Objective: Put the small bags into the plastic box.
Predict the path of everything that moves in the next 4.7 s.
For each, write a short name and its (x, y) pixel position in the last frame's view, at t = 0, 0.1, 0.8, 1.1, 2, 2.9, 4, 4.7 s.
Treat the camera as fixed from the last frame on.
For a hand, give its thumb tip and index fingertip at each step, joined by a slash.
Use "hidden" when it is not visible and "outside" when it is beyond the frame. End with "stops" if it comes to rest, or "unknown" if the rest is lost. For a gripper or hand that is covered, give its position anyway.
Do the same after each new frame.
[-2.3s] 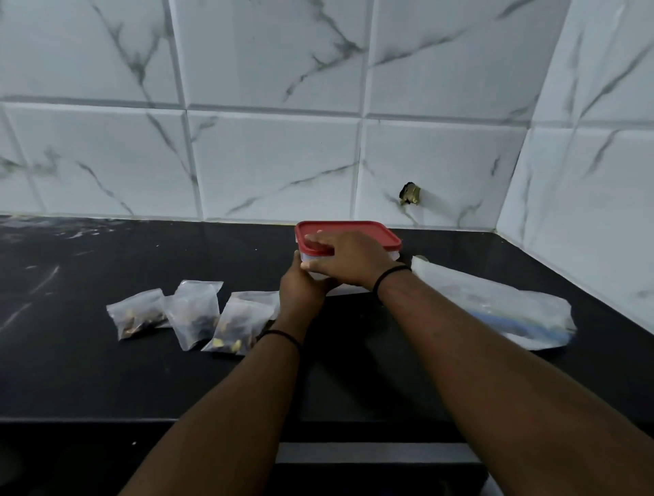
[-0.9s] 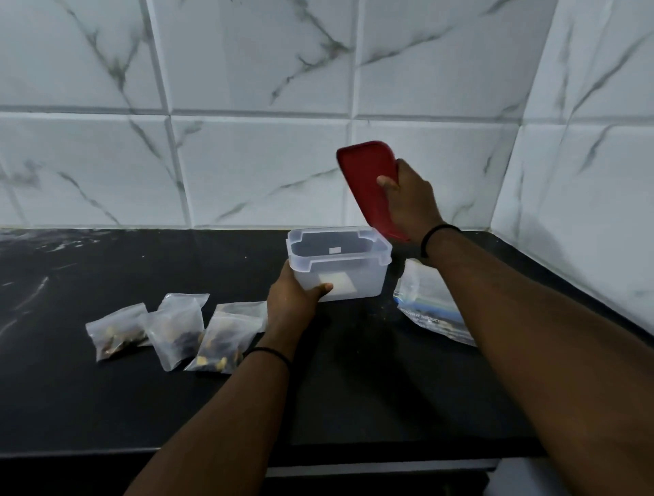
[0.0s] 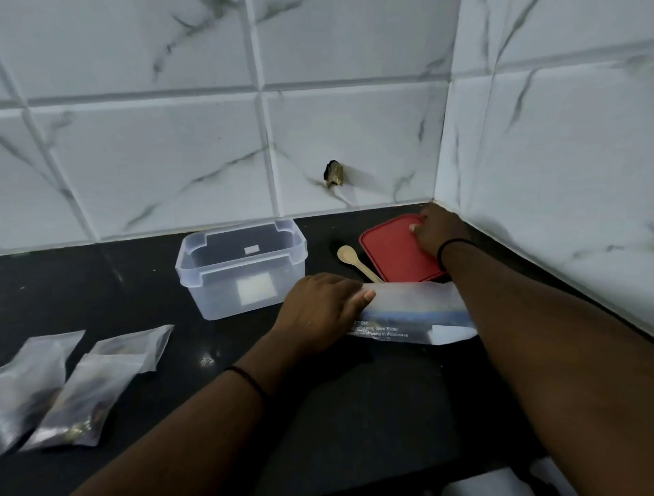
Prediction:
large pack of zip bags: (409, 312) (405, 314) (418, 296) (418, 296) (418, 296) (400, 319) (240, 236) (244, 280)
left hand: (369, 287)/(357, 299) (370, 288)/(360, 298) (164, 244)/(173, 243) (8, 338)/outside (98, 330)/(88, 328) (365, 300)/(332, 296) (191, 228)/(183, 224) (216, 241)/(214, 249)
right hand: (411, 225)/(422, 219) (407, 238)/(418, 234) (244, 213)/(244, 228) (114, 327)/(144, 331) (151, 315)/(175, 330) (440, 315)/(460, 312) (294, 216)/(303, 188) (267, 230)/(269, 244)

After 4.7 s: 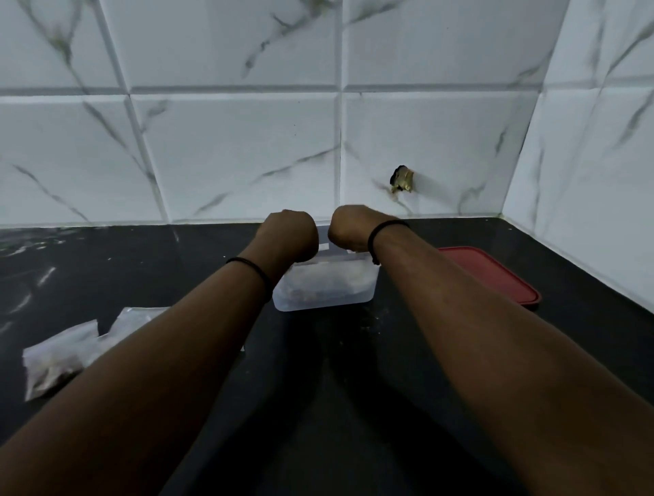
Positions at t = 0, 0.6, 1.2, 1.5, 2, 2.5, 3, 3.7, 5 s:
large pack of zip bags: (325, 278) (314, 287) (314, 287) (314, 287) (314, 287) (314, 287) (314, 287) (314, 287) hidden
small zip bag of nuts: (222, 328) (222, 328) (221, 326) (230, 316) (228, 298) (222, 289) (230, 261) (293, 240) hidden
small zip bag of nuts: (184, 379) (184, 379) (184, 379) (184, 379) (184, 379) (191, 376) (259, 286) (336, 232) hidden
left hand: (295, 236)/(295, 244) (239, 198)/(241, 214) (201, 317)/(196, 317) (220, 318)/(216, 290) (239, 279)/(238, 281) (217, 261)/(216, 279) (223, 222)/(225, 235) (285, 216)/(300, 218) (144, 254)/(144, 265)
right hand: (346, 231)/(347, 245) (312, 207)/(306, 215) (220, 336)/(251, 326) (253, 317)/(256, 315) (243, 290)/(245, 275) (217, 357)/(242, 354) (284, 249)/(280, 253) (339, 204)/(336, 210) (205, 271)/(206, 280)

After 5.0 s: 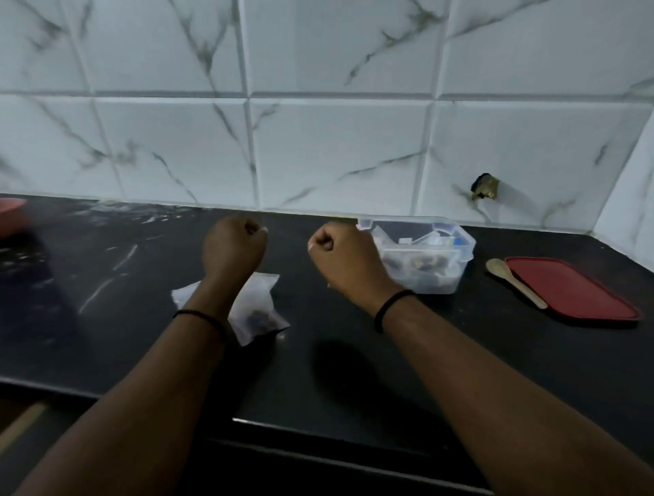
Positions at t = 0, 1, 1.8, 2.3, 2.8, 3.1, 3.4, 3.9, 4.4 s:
small zip bag of nuts: hidden (274, 270) (391, 207) (386, 250) hidden hidden hidden hidden hidden
small zip bag of nuts: (254, 310) (300, 267) (460, 193) (440, 241) hidden hidden hidden hidden hidden
small zip bag of nuts: (185, 296) (185, 296) (185, 296) (185, 296) (185, 296) (185, 296) (185, 296) (209, 288) (372, 214)
left hand: (261, 228)/(259, 237) (274, 238)/(276, 240) (375, 176)/(381, 165) (384, 223)/(387, 218) (379, 213)/(384, 219) (304, 207)/(308, 211) (201, 254)/(171, 256) (201, 278)/(188, 289) (353, 201)/(347, 213)
right hand: (314, 245)/(314, 253) (326, 236)/(322, 244) (438, 176)/(446, 192) (426, 213)/(422, 206) (441, 231)/(440, 235) (377, 197)/(370, 204) (248, 270)/(254, 279) (219, 287)/(225, 286) (377, 197)/(381, 200)

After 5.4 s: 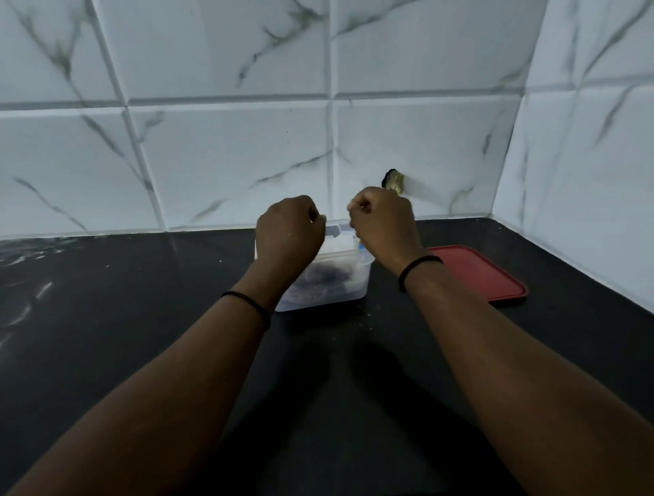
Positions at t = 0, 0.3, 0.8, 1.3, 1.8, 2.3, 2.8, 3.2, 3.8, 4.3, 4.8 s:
red plastic lid: (475, 272) (475, 272) (482, 283) (524, 268) (358, 214) (311, 230) (313, 237) stops
left hand: (317, 211)/(312, 220) (399, 250)/(390, 259) (416, 282)/(409, 286) (405, 271)/(402, 271) (282, 193)/(295, 218) (254, 233)/(256, 249) (266, 239)/(276, 230) (262, 240)/(273, 221) (255, 233)/(269, 218) (256, 232)/(272, 221) (259, 228)/(256, 214)
right hand: (359, 207)/(353, 218) (459, 257)/(453, 257) (459, 307)/(471, 287) (555, 241)/(568, 251) (430, 156)/(436, 157) (368, 227)/(366, 219) (364, 233)/(355, 213) (361, 234)/(348, 217) (357, 227)/(351, 216) (352, 227)/(346, 221) (374, 228)/(367, 230)

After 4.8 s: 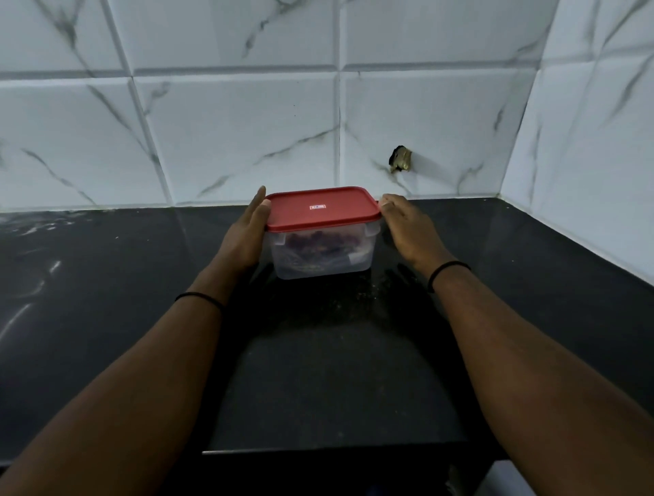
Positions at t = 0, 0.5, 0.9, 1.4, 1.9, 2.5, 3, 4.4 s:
red plastic lid: (320, 208) (320, 210) (320, 209) (320, 209) (323, 202) (328, 198) (324, 181) (323, 181)
clear plastic box: (323, 243) (322, 245) (322, 245) (321, 244) (325, 237) (330, 231) (325, 209) (324, 208)
wooden spoon: hidden hidden hidden (415, 246) (377, 270) (344, 280) (344, 280) (323, 243)
left hand: (266, 198)/(263, 185) (274, 211)/(268, 192) (268, 203)/(269, 199) (308, 247)/(284, 211) (307, 233)/(291, 222) (303, 230)/(297, 240) (300, 215)/(294, 213) (297, 241)/(291, 240)
right hand: (381, 199)/(374, 203) (373, 213)/(370, 198) (397, 192)/(386, 203) (427, 251)/(427, 250) (382, 276)/(385, 279) (369, 237)/(369, 237) (358, 212)/(351, 211) (353, 238)/(351, 233)

